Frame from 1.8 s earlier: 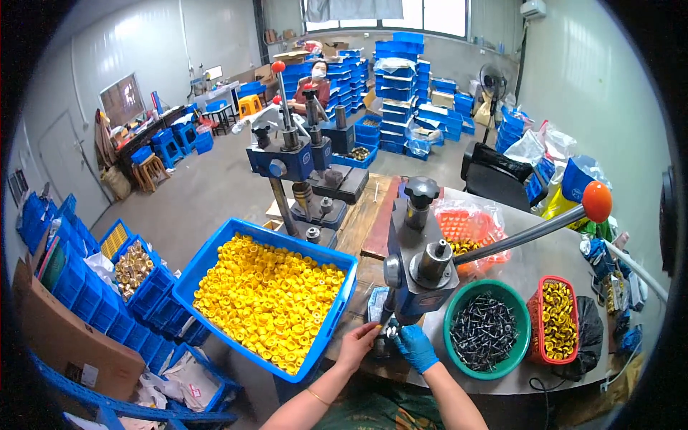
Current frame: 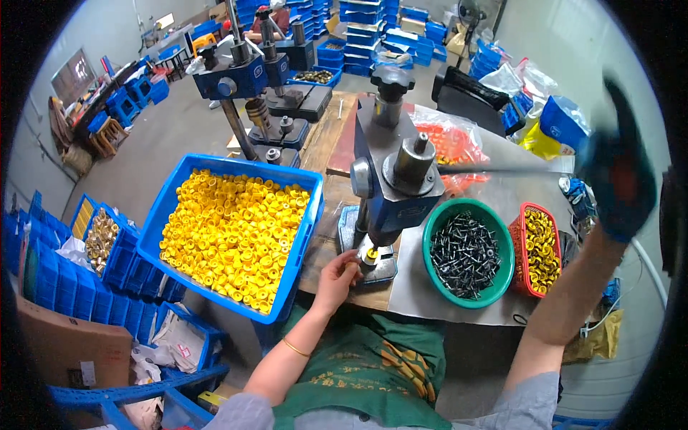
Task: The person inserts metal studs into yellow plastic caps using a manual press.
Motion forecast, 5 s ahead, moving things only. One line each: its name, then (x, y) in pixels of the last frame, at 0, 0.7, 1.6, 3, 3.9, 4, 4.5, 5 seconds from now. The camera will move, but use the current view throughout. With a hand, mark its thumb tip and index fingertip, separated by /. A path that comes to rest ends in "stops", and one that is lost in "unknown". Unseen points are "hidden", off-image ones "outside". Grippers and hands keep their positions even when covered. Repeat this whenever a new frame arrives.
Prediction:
press lever with red knob: (537, 170) (532, 146) stops
left hand: (356, 265)/(359, 254) (354, 263)/(356, 256) (369, 266)/(369, 257) (272, 269)/(264, 257) (243, 217)/(239, 200) (244, 210)/(243, 192) (248, 196)/(253, 184) (254, 191)/(252, 188)
right hand: (596, 150)/(610, 114) (486, 200)/(475, 179) (433, 197)/(441, 176) (433, 269)/(437, 256) stops

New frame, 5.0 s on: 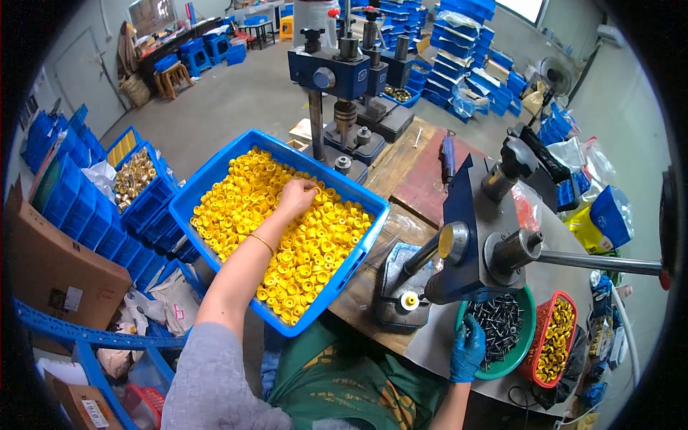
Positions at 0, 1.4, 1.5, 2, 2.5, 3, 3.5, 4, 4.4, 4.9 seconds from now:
handful of yellow plastic caps: hidden hidden hidden hidden hidden (317, 200) (322, 206) (319, 218) (331, 243) (399, 293)
left hand: (315, 191)/(313, 186) (309, 209)/(314, 204) (308, 210)/(315, 206) (309, 198)/(315, 191) (315, 204)/(326, 195) (318, 190)/(321, 188) (309, 197)/(324, 191) (312, 203)/(327, 197) (329, 232)/(343, 223) (406, 301)/(403, 290)

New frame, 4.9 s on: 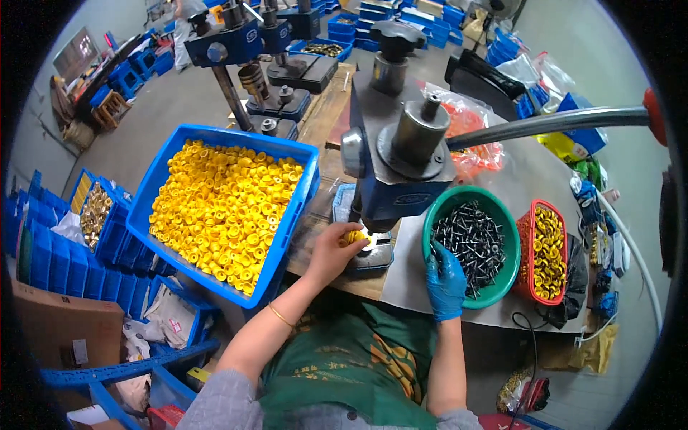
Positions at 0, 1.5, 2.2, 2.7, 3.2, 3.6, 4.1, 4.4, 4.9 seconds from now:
press lever with red knob: (564, 120) (564, 120) (564, 120) (497, 235) (572, 120) stops
handful of yellow plastic caps: (353, 236) (323, 289) (318, 294) (335, 282) (332, 265) (334, 243) (349, 236) (332, 245) (335, 249)
yellow plastic cap: (367, 241) (367, 241) hidden hidden hidden hidden (383, 239) (365, 236) (364, 238)
black metal stud: hidden (383, 240) (364, 238) (364, 239) (364, 239) (368, 238) (375, 237) (367, 237) (364, 241)
left hand: (363, 243)/(357, 233) (322, 277)/(329, 273) (321, 283)/(327, 278) (338, 273)/(343, 266) (338, 255)/(342, 247) (348, 246)/(346, 236) (363, 245)/(359, 233) (346, 250)/(342, 238) (349, 251)/(348, 242)
right hand: (434, 259)/(439, 246) (390, 242)/(388, 235) (391, 236)/(391, 226) (515, 300)/(525, 250) (450, 206)/(450, 189) (370, 242)/(372, 227) (380, 246)/(387, 233) (362, 244)/(369, 229) (612, 153)/(624, 128)

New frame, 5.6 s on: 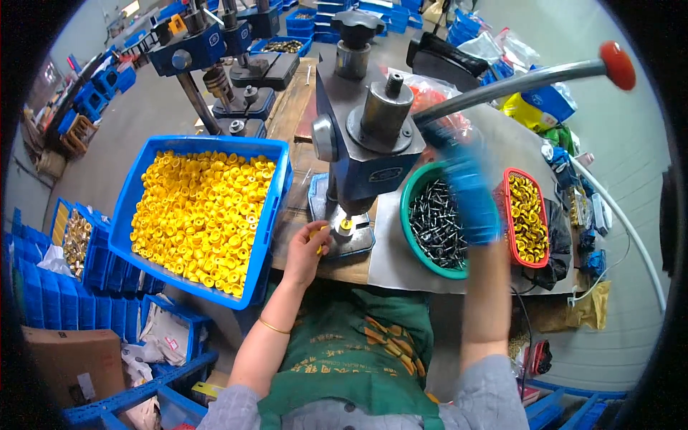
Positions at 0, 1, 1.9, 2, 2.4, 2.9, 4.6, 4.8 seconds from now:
press lever with red knob: (531, 81) (531, 81) (531, 81) (531, 81) (538, 95) (532, 184) (535, 81) (516, 196)
handful of yellow plastic caps: (321, 242) (326, 225) (310, 242) (310, 242) (321, 241) (332, 245) (316, 245) (329, 241)
left hand: (330, 228)/(330, 223) (341, 227)/(335, 218) (325, 241)/(322, 233) (325, 241)/(322, 232) (334, 241)/(331, 233) (331, 228)/(332, 223) (315, 232)/(321, 221) (329, 226)/(332, 219)
right hand: (453, 173)/(442, 158) (478, 221)/(476, 212) (350, 223)/(355, 220) (354, 227)/(360, 223) (615, 120)/(599, 63) (506, 242)/(513, 190) (554, 108)/(568, 90) (543, 252)/(554, 195)

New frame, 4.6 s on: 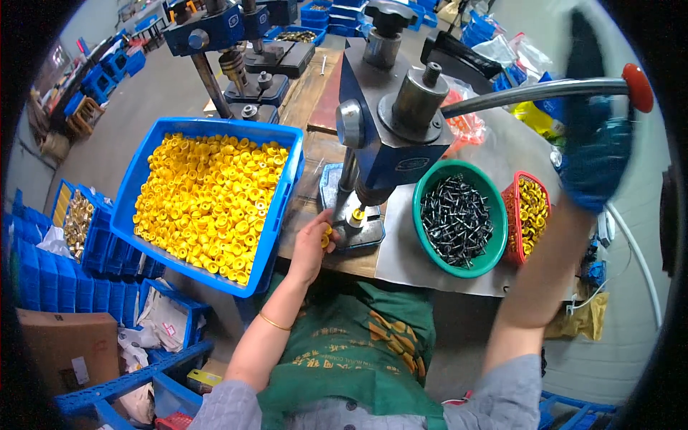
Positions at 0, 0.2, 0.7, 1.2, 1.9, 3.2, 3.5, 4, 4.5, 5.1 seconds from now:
press lever with red knob: (553, 88) (530, 197) (560, 123) (556, 95) (556, 95) (556, 95) (548, 181) (572, 158) (565, 98) (565, 98)
handful of yellow plastic caps: (326, 235) (339, 232) (335, 227) (340, 216) (339, 218) (316, 230) (335, 231) (336, 226) (336, 220) (323, 234)
left hand: (325, 222)/(331, 211) (340, 217)/(343, 210) (337, 214)/(340, 208) (351, 218)/(348, 210) (352, 223)/(346, 210) (329, 232)/(323, 219) (350, 230)/(346, 221) (349, 221)/(352, 215) (351, 223)/(349, 211) (338, 229)/(337, 218)
right hand: (569, 116)/(583, 100) (553, 255)/(565, 200) (572, 188)/(555, 158) (415, 139)/(422, 126) (481, 218)/(485, 223) (451, 178)/(451, 164) (625, 208)/(601, 149) (641, 225)/(628, 168) (375, 214)/(381, 196) (360, 220)/(369, 212)

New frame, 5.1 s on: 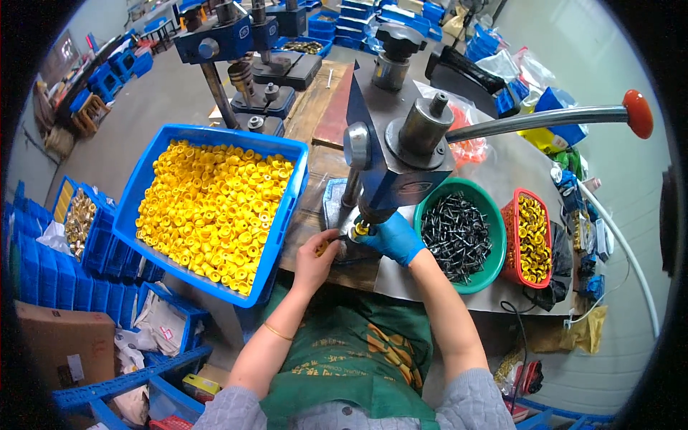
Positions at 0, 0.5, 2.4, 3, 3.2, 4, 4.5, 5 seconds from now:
handful of yellow plastic caps: (321, 248) hidden hidden hidden hidden hidden hidden (339, 293)
left hand: (336, 244)/(336, 233) (333, 247)/(338, 234) (365, 240)/(365, 230) (341, 280)/(347, 267) (346, 299)/(352, 288) (347, 300)/(352, 290) (348, 301)/(352, 293) (346, 291)/(351, 292)
right hand: (358, 236)/(367, 228) (360, 238)/(365, 229) (432, 143)/(435, 145) (427, 142)/(429, 149) stops

